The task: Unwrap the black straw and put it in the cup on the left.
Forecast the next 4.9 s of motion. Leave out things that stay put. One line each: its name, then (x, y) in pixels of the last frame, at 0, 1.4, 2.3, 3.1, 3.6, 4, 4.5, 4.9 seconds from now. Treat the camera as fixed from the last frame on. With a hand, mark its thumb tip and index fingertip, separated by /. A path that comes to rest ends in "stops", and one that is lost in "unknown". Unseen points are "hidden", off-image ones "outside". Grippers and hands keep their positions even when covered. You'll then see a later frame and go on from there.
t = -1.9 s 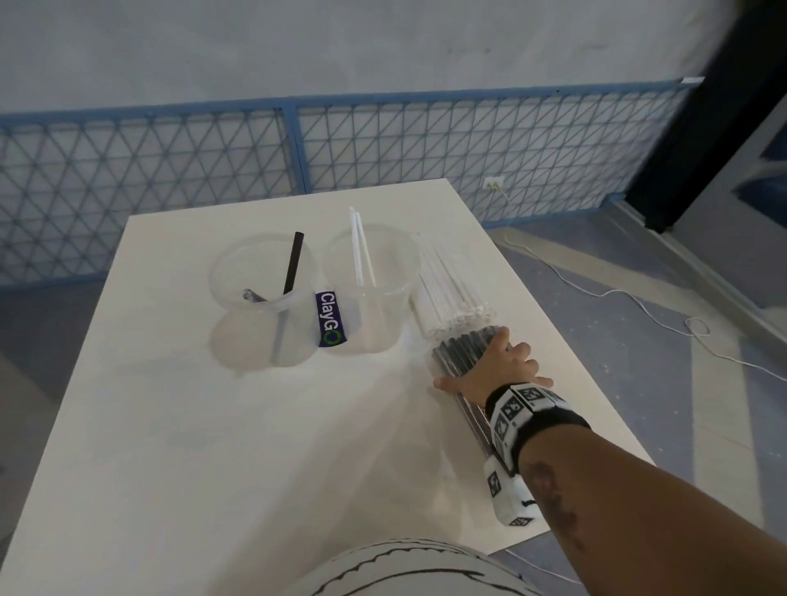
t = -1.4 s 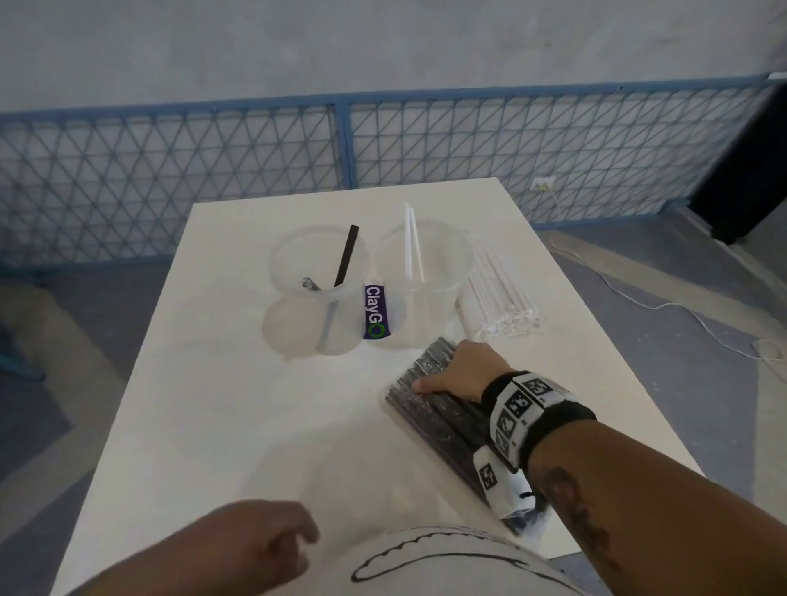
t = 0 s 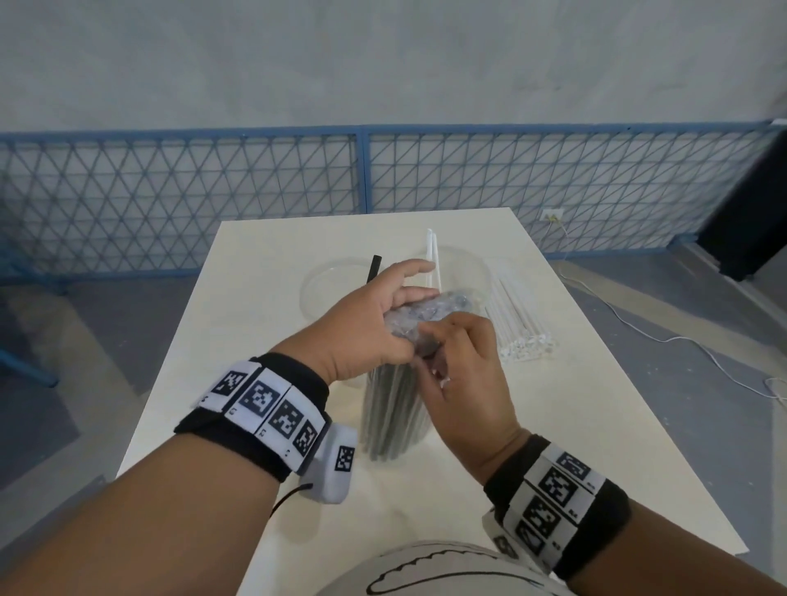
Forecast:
clear plastic bag of black straws: (403, 383) (417, 381) (420, 407) (417, 388) (416, 398) (411, 401) (412, 402) (413, 411)
bunch of wrapped black straws: hidden hidden hidden (399, 305) (394, 312) (392, 254) (390, 206) (391, 193)
left hand: (411, 359)/(439, 273) (408, 286)/(397, 261) (454, 399)/(392, 285) (429, 392)/(398, 322) (429, 385)/(411, 331) (427, 386)/(410, 338) (426, 380)/(394, 317) (427, 304)/(413, 281)
right hand: (417, 358)/(422, 324) (402, 308)/(391, 306) (409, 357)/(413, 340) (389, 303)/(382, 273) (363, 297)/(377, 282) (358, 252)/(387, 217) (371, 198)/(390, 174) (368, 192)/(388, 171)

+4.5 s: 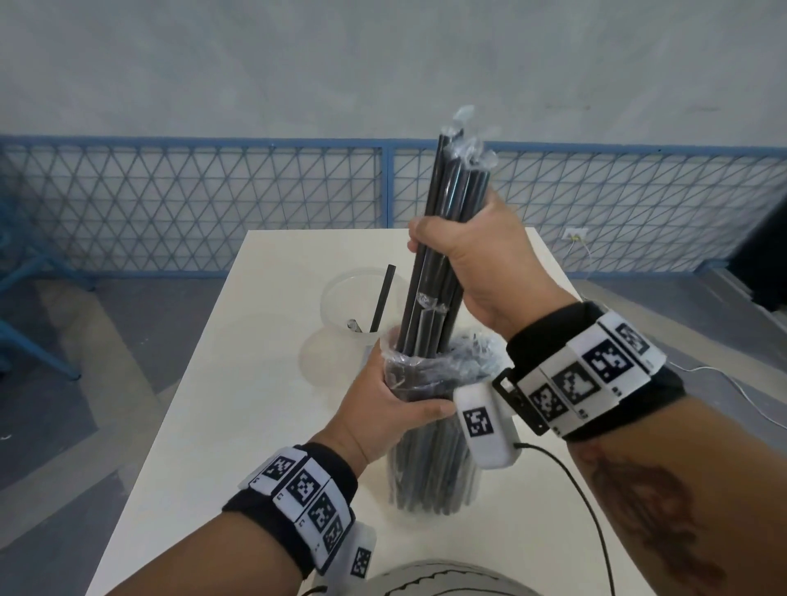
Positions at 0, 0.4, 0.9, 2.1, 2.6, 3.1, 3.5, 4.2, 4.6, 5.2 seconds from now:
clear plastic bag of black straws: (437, 433) (441, 447) (450, 478) (425, 468) (425, 468) (425, 468) (417, 471) (430, 408) (439, 440) (435, 448)
bunch of wrapped black straws: (443, 252) (451, 244) (506, 207) (464, 158) (372, 303) (383, 327) stops
left hand: (453, 411)/(420, 341) (460, 336)/(445, 310) (428, 367)/(435, 352) (325, 302)/(346, 289) (335, 310)/(330, 291) (333, 294)/(319, 289) (372, 401)/(374, 411) (458, 384)/(409, 331) (464, 429)/(423, 344) (463, 434)/(391, 320)
right hand: (409, 227)/(428, 204) (407, 223)/(428, 202) (443, 141)/(482, 116) (445, 106)/(488, 97) (351, 314)/(381, 265) (341, 279)/(331, 253) (419, 377)/(426, 391) (464, 372)/(484, 315) (449, 360)/(427, 337) (427, 391)/(410, 365)

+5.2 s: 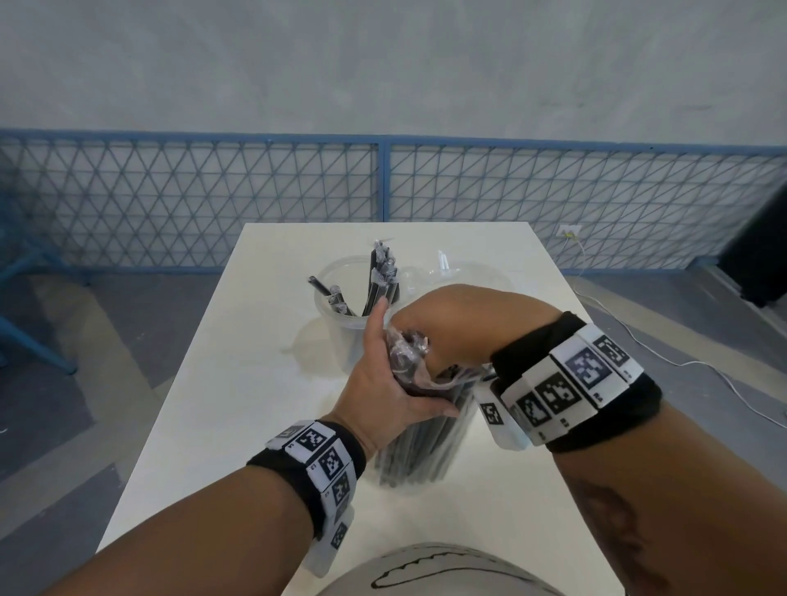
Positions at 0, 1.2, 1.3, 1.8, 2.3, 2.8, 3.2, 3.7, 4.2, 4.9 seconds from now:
clear plastic bag of black straws: (424, 415) (436, 404) (435, 409) (435, 428) (425, 457) (418, 466) stops
bunch of wrapped black straws: hidden (432, 295) (430, 295) (463, 234) (509, 178) (484, 192) (454, 192) (386, 205) (418, 196) (369, 263)
left hand: (453, 412)/(384, 301) (450, 390)/(424, 338) (448, 389)/(421, 339) (447, 401)/(430, 357) (424, 398)/(411, 367) (381, 294)/(437, 324) (362, 325)/(380, 346) (350, 299)/(325, 281) (342, 297)/(351, 291) (337, 276)/(344, 284)
right hand: (419, 369)/(402, 345) (397, 248)/(427, 220) (379, 282)/(413, 243) (434, 201)/(456, 182) (482, 132)/(512, 107) (446, 170)/(481, 145) (418, 177)/(444, 170) (360, 185)/(388, 176) (408, 166)/(429, 159) (343, 259)/(361, 250)

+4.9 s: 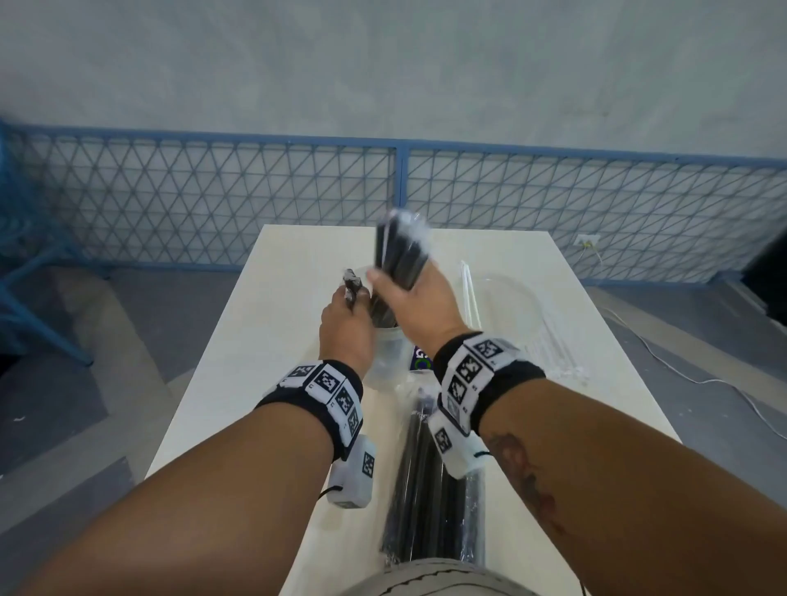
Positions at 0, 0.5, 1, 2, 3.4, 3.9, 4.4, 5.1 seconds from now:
clear plastic bag of black straws: (434, 485) (434, 485) (434, 485) (434, 485) (451, 415) (452, 401) (456, 390) (455, 422)
bunch of wrapped black straws: (396, 276) (353, 298) stops
left hand: (359, 286)/(365, 293) (363, 294)/(361, 286) (341, 281)/(350, 299) (385, 284)/(320, 255) (474, 419)/(457, 343) (469, 405)/(438, 339) (468, 400)/(433, 335) (478, 429)/(440, 358)

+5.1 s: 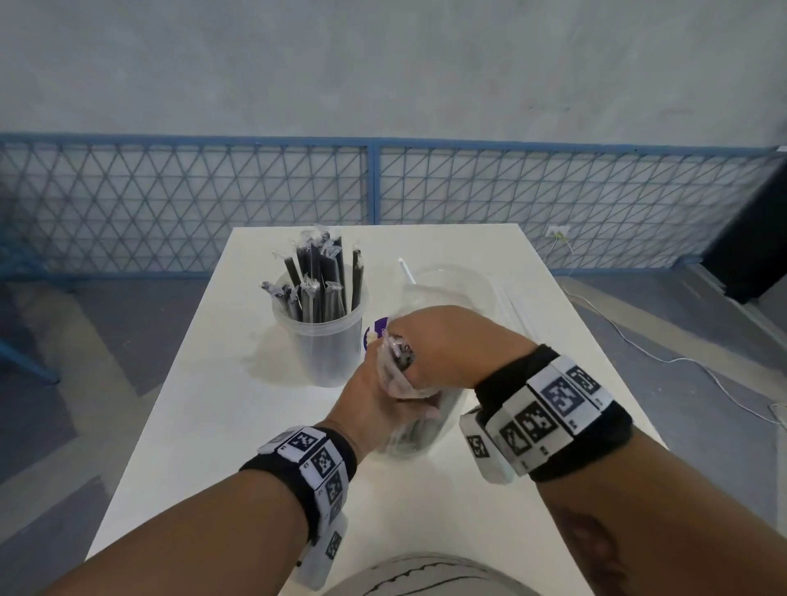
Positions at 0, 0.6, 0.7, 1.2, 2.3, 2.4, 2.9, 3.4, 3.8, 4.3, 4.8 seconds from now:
clear plastic bag of black straws: (418, 406) (426, 394) (422, 398) (422, 430) (344, 487) stops
bunch of wrapped black straws: (322, 292) (322, 292) (322, 292) (322, 292) (322, 292) (322, 292) (322, 292) (322, 292) (322, 292) (322, 292) (306, 283)
bunch of wrapped black straws: hidden (418, 325) (414, 329) (445, 320) (524, 225) (528, 220) (498, 230) (466, 261) (459, 269) (434, 231) (384, 218)
left hand: (450, 415)/(412, 348) (412, 412)/(424, 379) (407, 415)/(421, 388) (394, 444)/(417, 426) (396, 376)/(416, 357) (393, 389)/(413, 369) (393, 283)/(442, 328) (383, 302)/(427, 340) (387, 307)/(414, 325) (371, 299)/(393, 316) (334, 302)/(290, 281)
right hand: (398, 377)/(399, 368) (393, 294)/(420, 254) (411, 294)/(418, 270) (427, 292)/(433, 276) (528, 154)/(552, 139) (532, 147)/(557, 132) (503, 155)/(528, 146) (472, 196)/(535, 173) (460, 220)/(541, 190) (416, 193)/(432, 183) (361, 183)/(383, 162)

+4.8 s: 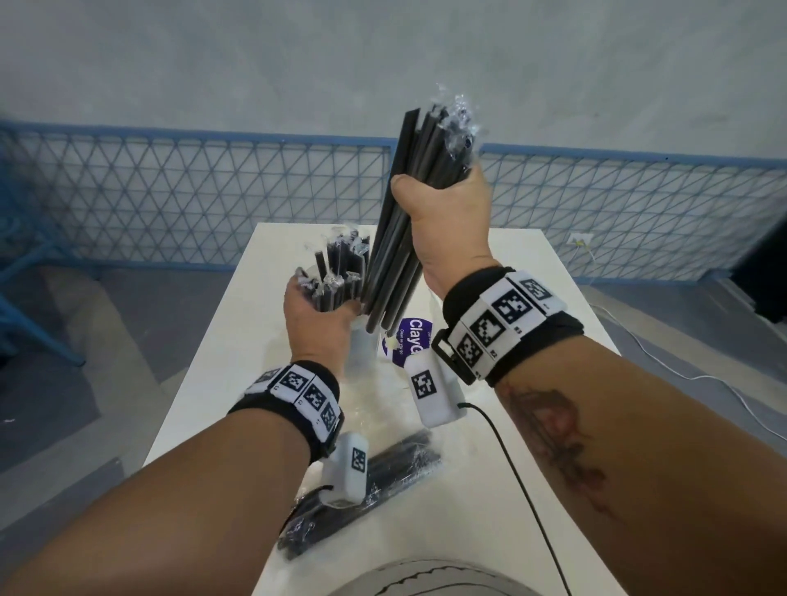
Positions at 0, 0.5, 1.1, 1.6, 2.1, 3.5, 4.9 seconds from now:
bunch of wrapped black straws: (342, 280) (329, 285) (326, 287) (324, 286) hidden hidden hidden
bunch of wrapped black straws: (416, 219) (401, 207) (363, 264) (361, 282) (358, 289) (353, 299) (353, 299)
left hand: (358, 300)/(316, 278) (337, 291)/(313, 290) (337, 289)/(325, 286) (333, 307)/(321, 268) (327, 279)/(278, 260) (390, 315)/(308, 250) (427, 437)/(398, 391)
right hand: (395, 182)/(418, 162) (392, 166)/(416, 149) (332, 273)/(368, 245) (331, 209)/(330, 169) (305, 258)/(309, 231) (319, 257)/(307, 232) (455, 235)/(437, 232)

